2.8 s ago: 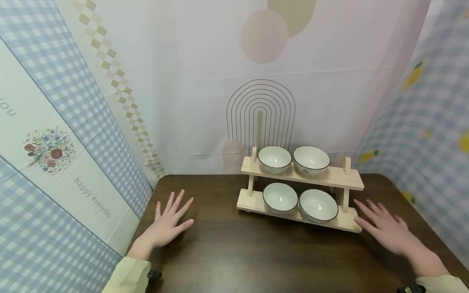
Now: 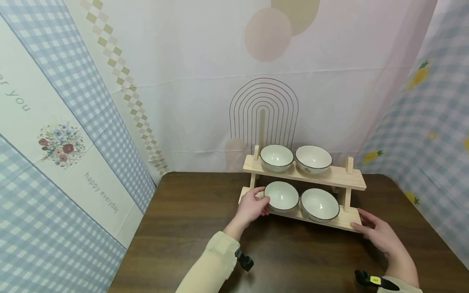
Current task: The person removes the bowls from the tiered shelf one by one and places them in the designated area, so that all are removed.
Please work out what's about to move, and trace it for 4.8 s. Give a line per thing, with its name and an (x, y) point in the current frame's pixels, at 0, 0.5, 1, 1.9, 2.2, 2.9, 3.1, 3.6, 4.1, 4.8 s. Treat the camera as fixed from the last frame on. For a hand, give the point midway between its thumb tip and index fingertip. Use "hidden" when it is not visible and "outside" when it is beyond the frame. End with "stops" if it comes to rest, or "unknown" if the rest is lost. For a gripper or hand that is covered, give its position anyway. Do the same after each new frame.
small white bowl with dark rim: (281, 197) (276, 199) (257, 208) (229, 224) (229, 226) (225, 230) (220, 230) (211, 229) (200, 233) (201, 234)
left hand: (270, 193) (263, 195) (244, 204) (218, 217) (218, 219) (214, 221) (211, 221) (202, 221) (192, 224) (191, 225)
right hand: (356, 213) (355, 214) (353, 204) (353, 204) (353, 204) stops

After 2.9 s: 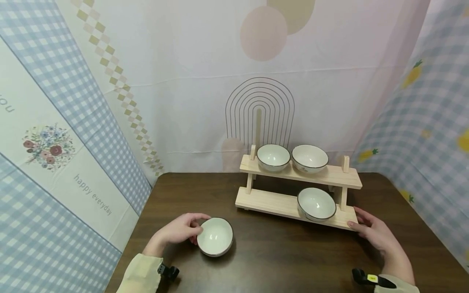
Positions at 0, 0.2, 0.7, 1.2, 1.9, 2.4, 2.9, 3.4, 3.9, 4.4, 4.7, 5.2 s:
small white bowl with dark rim: (215, 237) (210, 237) (200, 236) (187, 241) (186, 243) (187, 243) (183, 245) stops
left hand: (208, 225) (205, 225) (196, 224) (185, 227) (185, 228) (184, 229) (183, 227) (190, 212) (220, 206) (250, 214) (264, 214) (279, 210)

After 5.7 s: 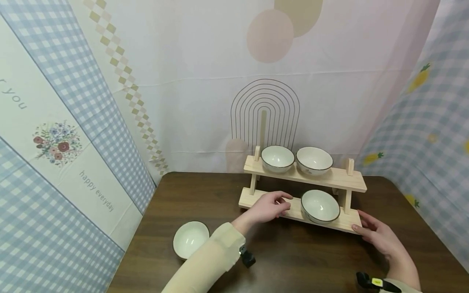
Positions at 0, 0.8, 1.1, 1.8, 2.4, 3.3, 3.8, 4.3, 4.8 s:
left hand: (293, 202) (302, 196) (304, 197) (307, 199) (307, 200) (306, 204) (305, 204) (304, 202) (301, 202)

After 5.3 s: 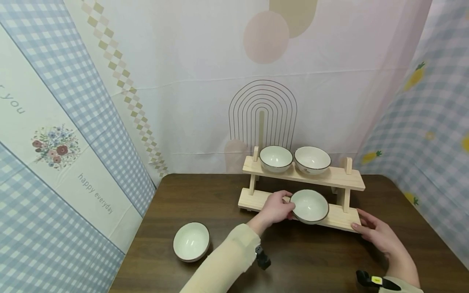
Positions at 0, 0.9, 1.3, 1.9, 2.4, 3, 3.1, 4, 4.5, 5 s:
white bowl with dark rim: (309, 207) (296, 217) (291, 222) (282, 221) (275, 223) (263, 229) (260, 231) (244, 232) (236, 240) (232, 242)
left hand: (296, 201) (283, 209) (278, 214) (269, 213) (263, 214) (252, 218) (250, 220) (236, 219) (231, 225) (227, 226)

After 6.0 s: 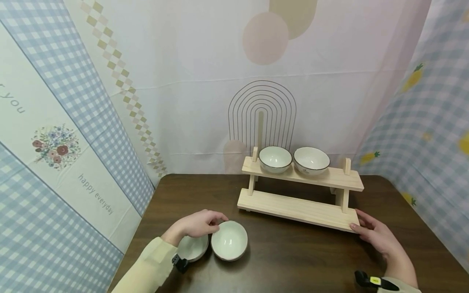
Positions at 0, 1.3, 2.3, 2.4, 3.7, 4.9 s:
left hand: (225, 225) (221, 228) (221, 228) (220, 228) (230, 208) (258, 162)

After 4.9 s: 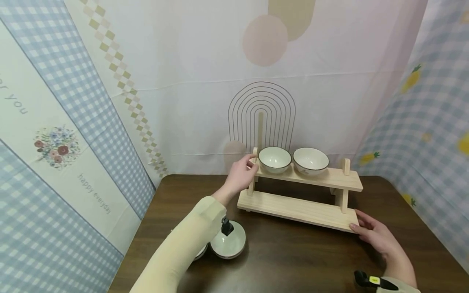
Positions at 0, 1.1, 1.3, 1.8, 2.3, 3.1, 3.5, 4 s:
small white bowl with dark rim: (275, 160) (274, 165) (275, 163) (274, 158) (275, 158) (272, 164) (272, 167) (274, 178)
left hand: (259, 159) (264, 158) (264, 157) (264, 151) (264, 151) (259, 160) (260, 164) (262, 174)
right hand: (354, 215) (355, 226) (354, 221) (353, 210) (353, 211) (355, 224) (355, 226) (354, 221)

